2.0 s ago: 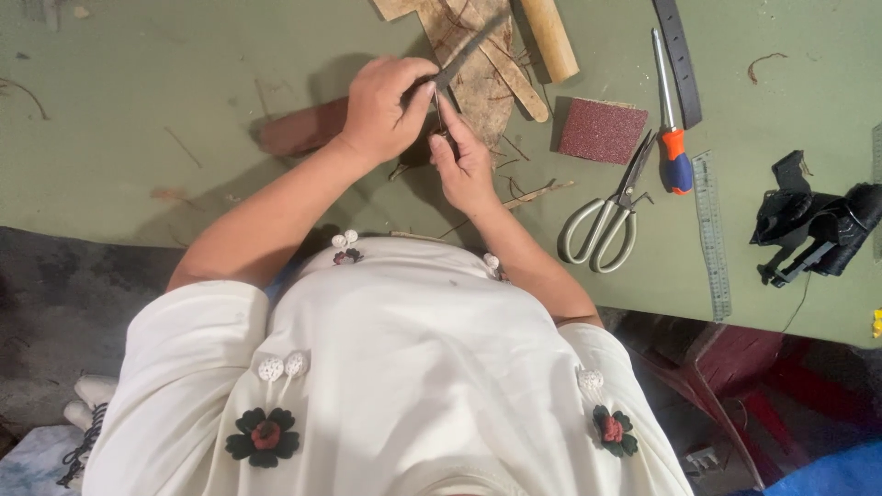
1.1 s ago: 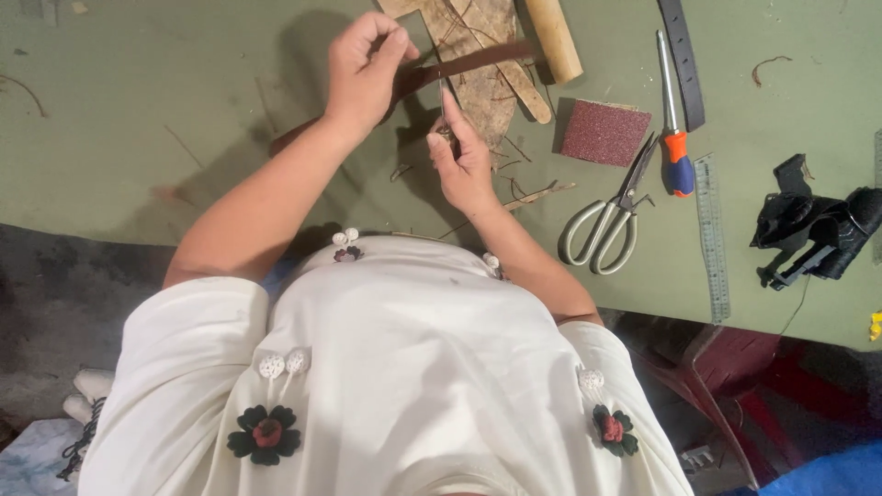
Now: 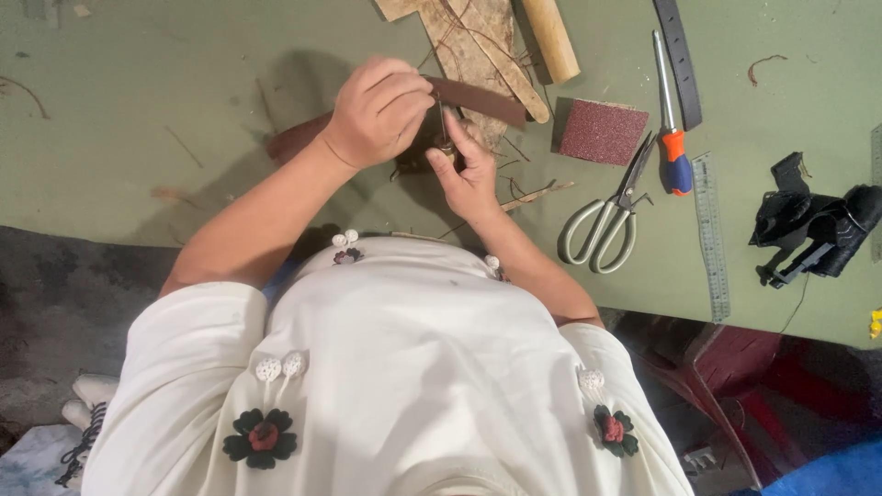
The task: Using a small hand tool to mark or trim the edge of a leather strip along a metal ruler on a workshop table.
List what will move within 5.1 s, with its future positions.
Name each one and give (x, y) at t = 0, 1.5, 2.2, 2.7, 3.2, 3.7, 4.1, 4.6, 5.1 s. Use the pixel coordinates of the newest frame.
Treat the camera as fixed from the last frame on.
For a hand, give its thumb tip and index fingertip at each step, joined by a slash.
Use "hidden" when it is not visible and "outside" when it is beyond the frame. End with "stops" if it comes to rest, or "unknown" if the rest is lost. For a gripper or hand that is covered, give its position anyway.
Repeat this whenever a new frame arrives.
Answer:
brown leather strip: (434, 90) (431, 58) (431, 52) (445, 82) (450, 84) (449, 77) (446, 75) (444, 83) (452, 72)
wooden-handled stitching awl: (448, 147) (438, 129) (432, 132) (454, 135) (454, 140) (452, 136) (457, 135) (461, 127) (527, 137)
left hand: (424, 95)/(426, 98) (431, 58)/(428, 52) (414, 48)/(416, 60) (444, 97)/(442, 78) (436, 78)/(435, 89) (438, 69)/(435, 79) (436, 69)/(433, 79) (440, 77)/(440, 86) (439, 91)/(435, 89)
right hand: (432, 153)/(447, 114) (422, 126)/(435, 72) (419, 127)/(432, 75) (445, 139)/(455, 98) (440, 144)/(451, 102) (438, 141)/(452, 96) (445, 142)/(454, 105) (449, 132)/(455, 95) (526, 105)/(537, 69)

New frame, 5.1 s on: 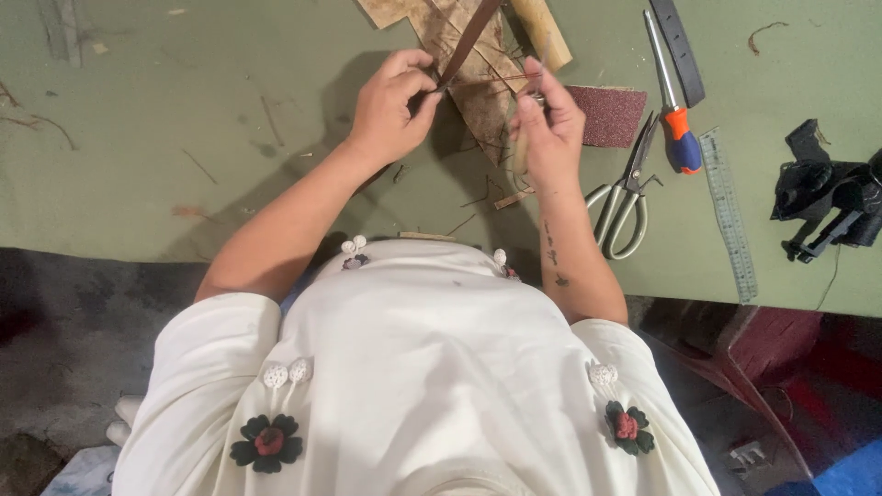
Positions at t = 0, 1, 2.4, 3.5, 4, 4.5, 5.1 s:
brown leather strip: (446, 76) (293, 13) (432, 67) (435, 65) (453, 60) (457, 74) (474, 75)
wooden-handled stitching awl: (525, 131) (651, 150) (431, 126) (428, 125) (432, 129) (437, 133) (442, 131)
left hand: (435, 95)/(432, 94) outside (394, 77)/(402, 72) (401, 69)/(397, 74) (407, 79)/(407, 89) (421, 94)/(422, 100) (439, 105)/(435, 89)
right hand: (521, 100)/(528, 64) (688, 107)/(711, 86) (429, 138)/(426, 98) (424, 136)/(421, 99) (428, 137)/(423, 101) (433, 139)/(431, 100) (437, 138)/(439, 111)

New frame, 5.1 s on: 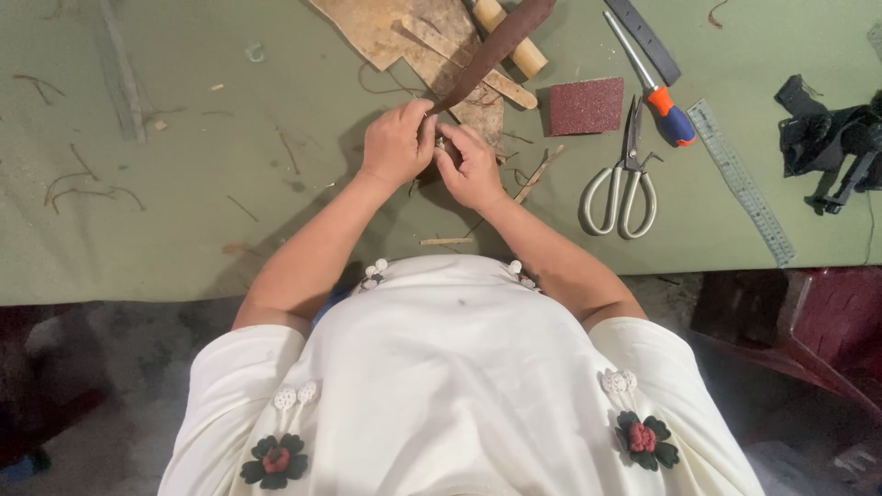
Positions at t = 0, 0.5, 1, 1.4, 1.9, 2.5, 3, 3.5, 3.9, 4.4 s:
brown leather strip: (460, 88) (458, 87) (463, 88) (461, 87) (457, 59) (457, 49) (453, 64) (448, 64) (446, 67) (448, 54)
wooden-handled stitching awl: (441, 142) (442, 138) (442, 143) (440, 143) (443, 121) (441, 109) (436, 107) stops
left hand: (435, 120)/(429, 107) (435, 120)/(430, 103) (434, 122)/(431, 106) (435, 123)/(430, 105) (387, 93)/(394, 93) (432, 114)/(413, 114) (424, 86)/(426, 91) (252, 64)/(254, 73) (146, 96)/(133, 86) (408, 81)/(407, 67)
right hand: (437, 148)/(435, 125) (439, 147)/(438, 124) (438, 150)/(436, 128) (438, 152)/(436, 129) (441, 126)/(436, 106) (443, 117)/(439, 93) (435, 119)/(428, 97) (432, 119)/(429, 98) (430, 123)/(426, 99) (430, 117)/(427, 84)

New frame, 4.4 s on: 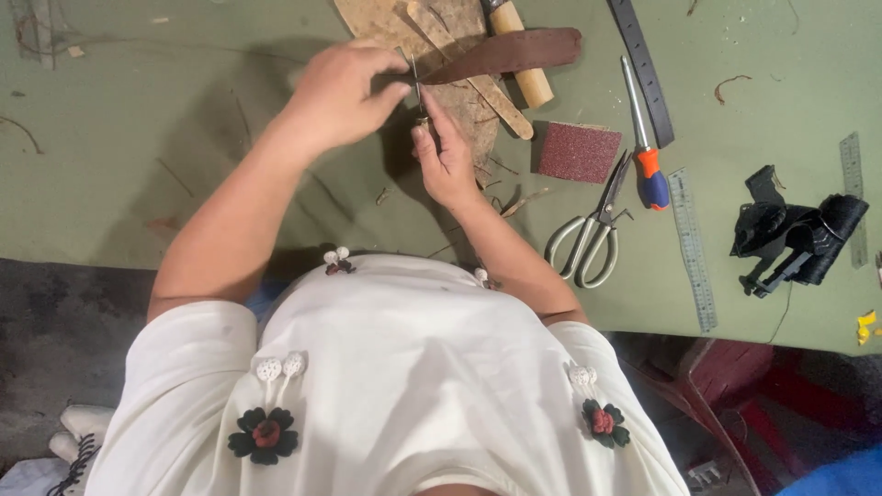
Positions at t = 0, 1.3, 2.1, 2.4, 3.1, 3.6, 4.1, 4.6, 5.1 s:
left hand: (403, 87)/(406, 68) (390, 36)/(399, 49) outside (414, 83)/(419, 50) (414, 84)/(418, 84) (408, 64)/(405, 75) (410, 69)/(410, 82) stops

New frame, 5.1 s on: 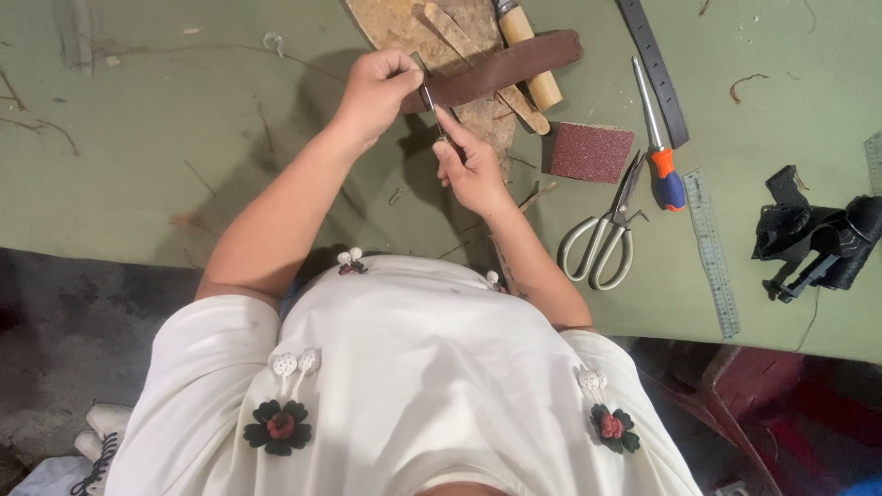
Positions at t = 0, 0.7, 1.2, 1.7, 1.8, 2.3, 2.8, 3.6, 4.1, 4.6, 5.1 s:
brown leather strip: (462, 85) (470, 84) (467, 80) (462, 83) (461, 83) (465, 79) (463, 84) (463, 86) (372, 20) (367, 54) (387, 76)
wooden-handled stitching awl: (442, 138) (446, 132) (442, 131) (443, 137) (443, 138) (449, 143) (456, 156) (519, 159) (658, 182) (493, 162) (476, 152)
left hand: (418, 76)/(414, 86) (425, 80)/(428, 91) (425, 79)/(420, 84) (420, 93)/(418, 92) (423, 92)/(419, 92) (430, 85)/(434, 86) (433, 92)/(431, 91) (428, 93)/(426, 101) (332, 47)/(327, 41) (395, 89)/(395, 68) (423, 114)/(424, 106)
right hand: (438, 144)/(437, 109) (445, 142)/(439, 103) (434, 134)/(432, 94) (435, 145)/(429, 104) (435, 146)/(432, 105) (443, 136)/(436, 113) (451, 134)/(438, 116) (527, 123)/(518, 109) (692, 160)/(702, 134) (474, 148)/(477, 118) (450, 155)/(456, 107)

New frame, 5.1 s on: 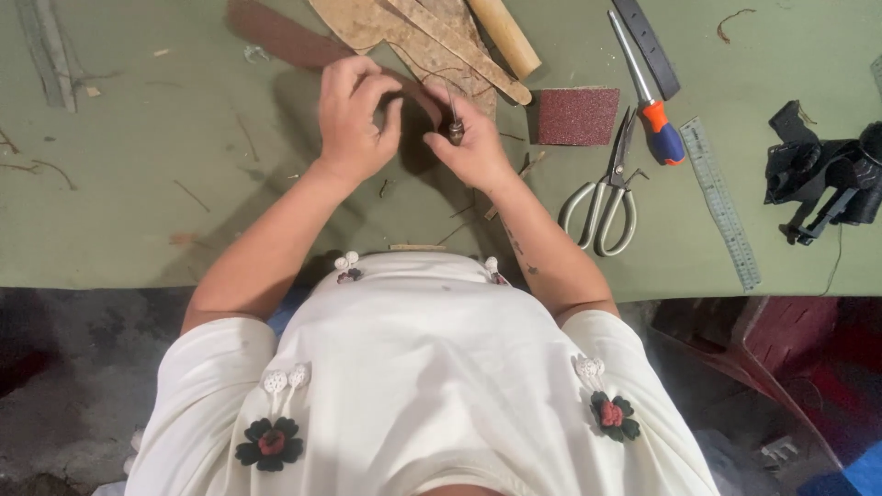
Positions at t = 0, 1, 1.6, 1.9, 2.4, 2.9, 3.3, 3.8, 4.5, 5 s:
brown leather strip: (351, 62) (317, 51) (326, 56) (327, 53) (338, 60) (338, 60) (338, 61) (349, 63) (354, 76) (355, 78)
wooden-handled stitching awl: (456, 130) (410, 146) (416, 133) (417, 133) (416, 120) (416, 120) (417, 121) (425, 133) (433, 140) (432, 140)
left hand: (394, 97)/(394, 88) (349, 68)/(365, 74) (345, 70)/(370, 75) (352, 67)/(376, 74) (378, 72)/(387, 68) (380, 68)/(389, 63) (380, 70)/(388, 66) (379, 74)/(389, 81) (389, 89)/(392, 99) (396, 89)/(390, 102)
right hand: (431, 137)/(430, 86) (403, 156)/(399, 123) (410, 146)/(412, 110) (410, 146)/(413, 112) (411, 128)/(409, 90) (409, 128)/(408, 90) (409, 129)/(406, 91) (416, 141)/(421, 117) stops

